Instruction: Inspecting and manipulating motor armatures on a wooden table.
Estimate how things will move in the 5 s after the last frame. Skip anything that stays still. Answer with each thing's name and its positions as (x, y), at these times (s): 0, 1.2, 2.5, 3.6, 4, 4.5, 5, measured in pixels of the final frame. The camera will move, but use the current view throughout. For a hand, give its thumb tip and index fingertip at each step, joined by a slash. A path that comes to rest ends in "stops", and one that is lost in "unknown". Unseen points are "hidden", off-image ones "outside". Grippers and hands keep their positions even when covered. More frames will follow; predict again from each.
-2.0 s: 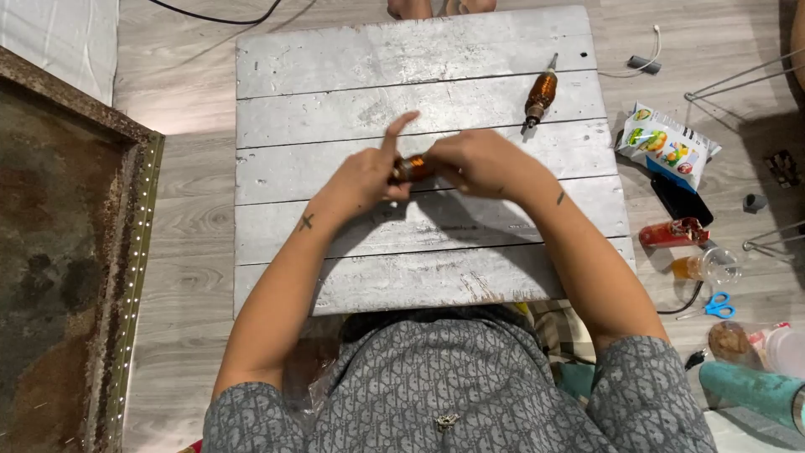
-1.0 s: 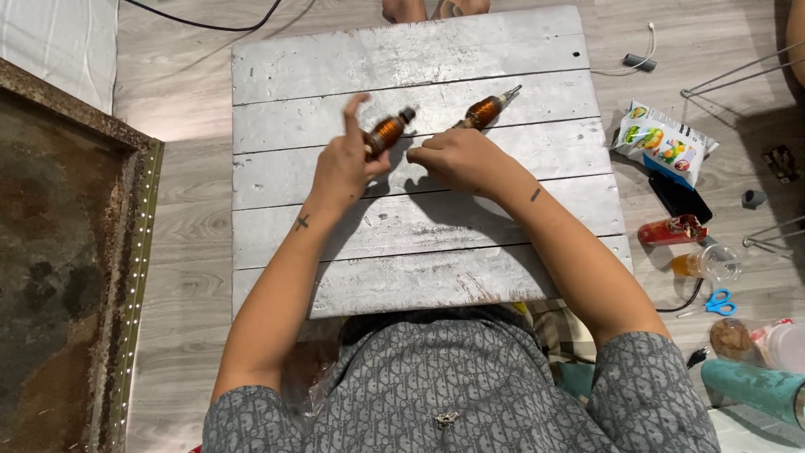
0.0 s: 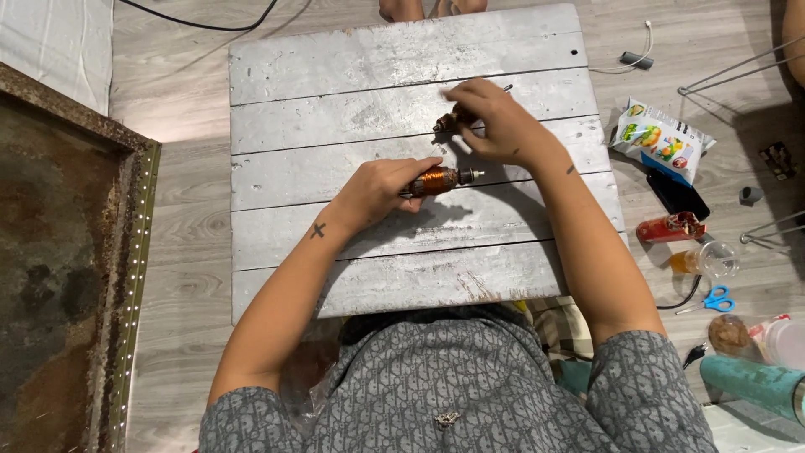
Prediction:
copper-wound motor armature with dark end: (434, 181) (272, 83) (143, 109) (382, 127) (418, 172) (444, 213) (398, 158)
copper-wound motor armature with long shaft: (468, 113) (484, 110) (557, 59) (536, 83) stops
left hand: (423, 203)/(439, 156) (276, 88)/(285, 95) (151, 113)/(158, 108) (383, 142)/(384, 124) (403, 192)/(410, 122) (433, 237)/(444, 141) (388, 182)/(386, 96)
right hand: (466, 127)/(445, 94) (473, 125)/(470, 91) (561, 39)/(549, 52) (404, 163)/(386, 170) (435, 154)/(427, 158) (454, 140)/(434, 141) (426, 186)/(421, 191)

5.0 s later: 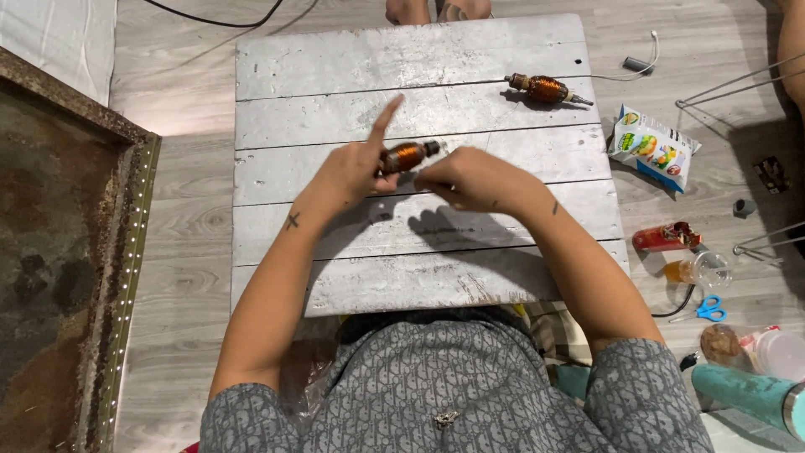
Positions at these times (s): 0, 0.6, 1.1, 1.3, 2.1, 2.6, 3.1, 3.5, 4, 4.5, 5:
copper-wound motor armature with dark end: (402, 157) (380, 126) (425, 178) (438, 195) (365, 118) (422, 167) (436, 184) (403, 138) (402, 136) (411, 145) (408, 142)
left hand: (391, 180)/(393, 95) (377, 153)/(339, 64) (415, 202)/(422, 127) (431, 215)/(434, 142) (365, 143)/(350, 90) (409, 180)/(412, 142) (430, 206)/(445, 150) (419, 151)/(410, 113) (402, 155)/(393, 122) (404, 163)/(409, 129) (394, 160)/(401, 115)
right hand: (429, 185)/(424, 190) (422, 185)/(413, 186) (429, 143)/(423, 150) (434, 146)/(430, 156) (419, 144)/(412, 137) (434, 119)/(420, 132) (440, 142)/(426, 146) (434, 147)/(427, 150) (421, 154)/(427, 147) (427, 143)/(434, 138) (420, 144)/(415, 125)

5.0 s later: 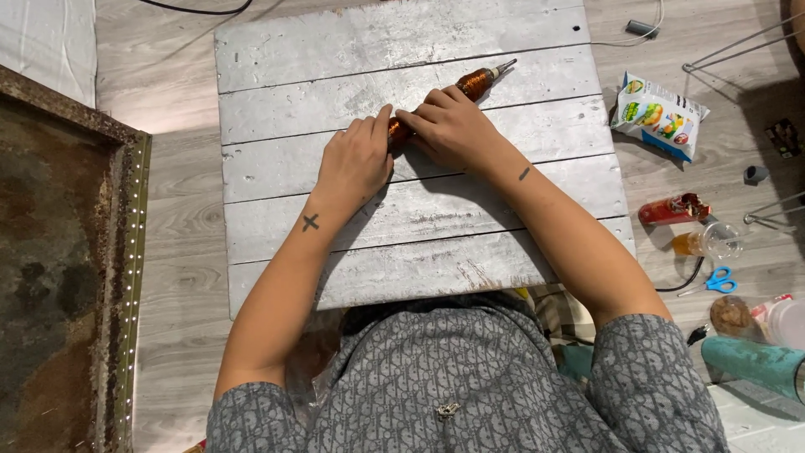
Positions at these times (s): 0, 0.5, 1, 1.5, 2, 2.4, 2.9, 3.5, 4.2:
copper-wound motor armature with dark end: (395, 131) (396, 132) (392, 135) (398, 136) (388, 129) (387, 122) (370, 112) (322, 96) (280, 87)
copper-wound motor armature with long shaft: (473, 86) (473, 86) (473, 86) (473, 86) (473, 86) (473, 86) (470, 91) (459, 109) (481, 88)
left hand: (383, 151)/(386, 103) (401, 148)/(390, 113) (401, 144)/(390, 124) (404, 151)/(393, 127) (403, 141)/(385, 115) (402, 134)/(378, 109) (389, 117)/(358, 103) (341, 97)/(311, 89) (301, 87)/(267, 81)
right hand: (407, 133)/(400, 113) (409, 132)/(401, 113) (406, 136)/(395, 111) (409, 130)/(393, 112) (404, 127)/(389, 105) (442, 109)/(421, 81) (458, 113)/(451, 72) (452, 126)/(444, 87) (464, 100)/(459, 64)

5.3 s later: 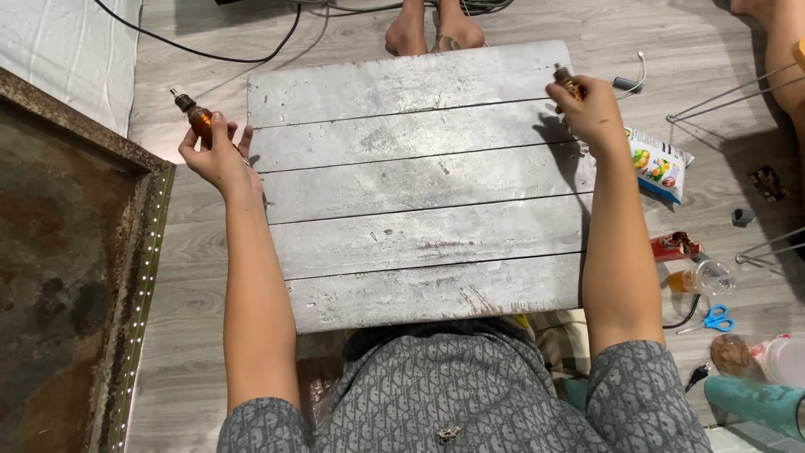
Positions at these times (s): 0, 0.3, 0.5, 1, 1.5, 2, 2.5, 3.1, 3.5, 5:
copper-wound motor armature with dark end: (205, 126) (195, 131) (193, 133) (196, 132) (313, 117) (368, 138) (395, 177) (417, 196) (393, 169) (397, 155)
copper-wound motor armature with long shaft: (571, 91) (582, 87) (582, 85) (571, 89) (531, 108) stops
left hand: (217, 116)/(199, 125) (206, 125)/(191, 133) (203, 124)/(189, 133) (209, 123)/(190, 132) (328, 125)/(303, 108) (378, 151)/(366, 131) (401, 195)/(391, 162) (411, 206)/(415, 177) (384, 184)/(390, 147) (404, 170)/(402, 134)
right hand: (549, 89)/(554, 93) (566, 81)/(564, 86) (563, 85)/(564, 76) (555, 96)/(569, 80) (523, 124)/(536, 81) (396, 188)/(386, 173) (420, 174)/(409, 177) (445, 187)/(424, 179) (422, 197)/(414, 200) (435, 177)/(433, 178)

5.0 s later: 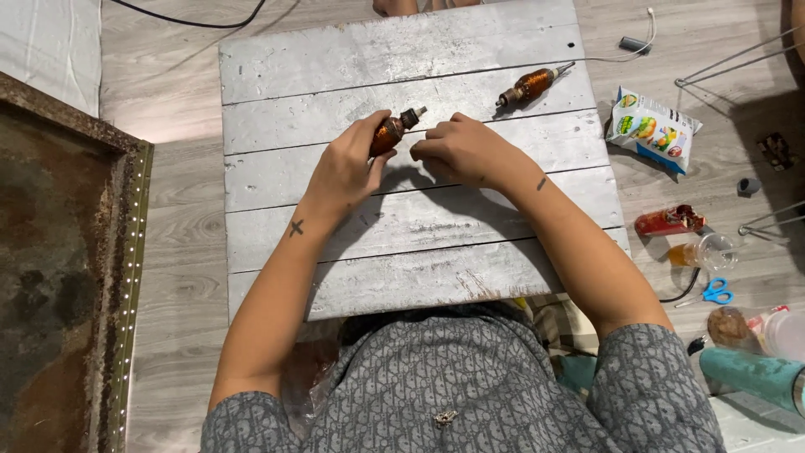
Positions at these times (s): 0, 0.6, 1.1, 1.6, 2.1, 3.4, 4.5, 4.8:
copper-wound motor armature with dark end: (385, 135) (403, 151) (372, 125) (404, 154) (426, 173) (349, 108) (217, 98) (196, 94)
copper-wound motor armature with long shaft: (532, 86) (532, 86) (532, 86) (532, 86) (532, 86) (496, 99) (534, 89) (525, 85)
left hand: (393, 150)/(389, 111) (402, 169)/(404, 134) (388, 139)/(380, 113) (392, 154)/(411, 98) (429, 176)/(450, 158) (366, 114)/(359, 96) (228, 87)/(223, 79) (205, 82)/(205, 76)
right hand: (427, 157)/(425, 158) (427, 157)/(431, 160) (428, 153)/(422, 152) (425, 152)/(423, 152) (446, 153)/(441, 152) (493, 118)/(476, 91) (528, 62)/(532, 101) (514, 85)/(522, 76)

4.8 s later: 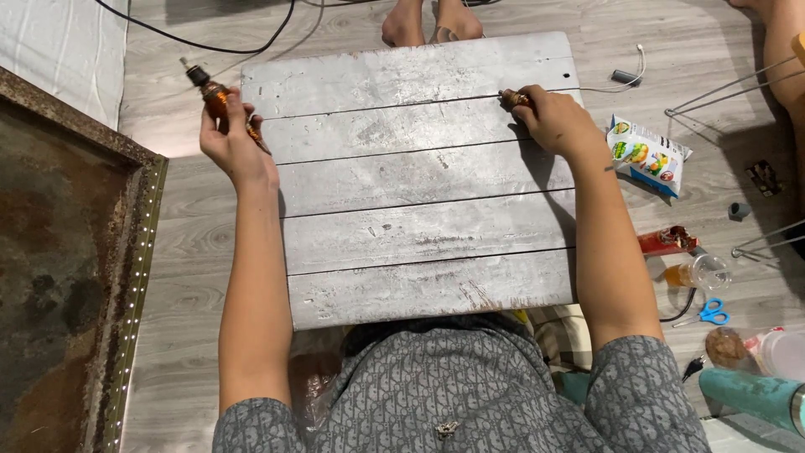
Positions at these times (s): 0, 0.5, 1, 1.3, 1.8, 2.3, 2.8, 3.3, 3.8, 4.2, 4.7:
copper-wound motor armature with dark end: (223, 104) (352, 130) (380, 151) (392, 176) (429, 196) (411, 176) (434, 200) (362, 136) (273, 97) (303, 108) (254, 98)
left hand: (233, 94)/(232, 89) (372, 145)/(364, 110) (391, 166)/(392, 135) (390, 199)/(399, 138) (425, 204)/(426, 175) (400, 177)/(412, 154) (417, 199)/(444, 162) (383, 155)/(370, 109) (286, 107)/(274, 71) (316, 122)/(310, 83) (259, 100)/(250, 70)
right hand: (518, 108)/(525, 100) (441, 133)/(451, 76) (421, 176)/(411, 172) (424, 190)/(410, 194) (443, 161)/(432, 162) (436, 186)/(434, 190) (455, 167)/(455, 171) (445, 152)/(427, 105) (436, 157)/(438, 152) (400, 158)/(413, 128) (436, 143)/(439, 155)

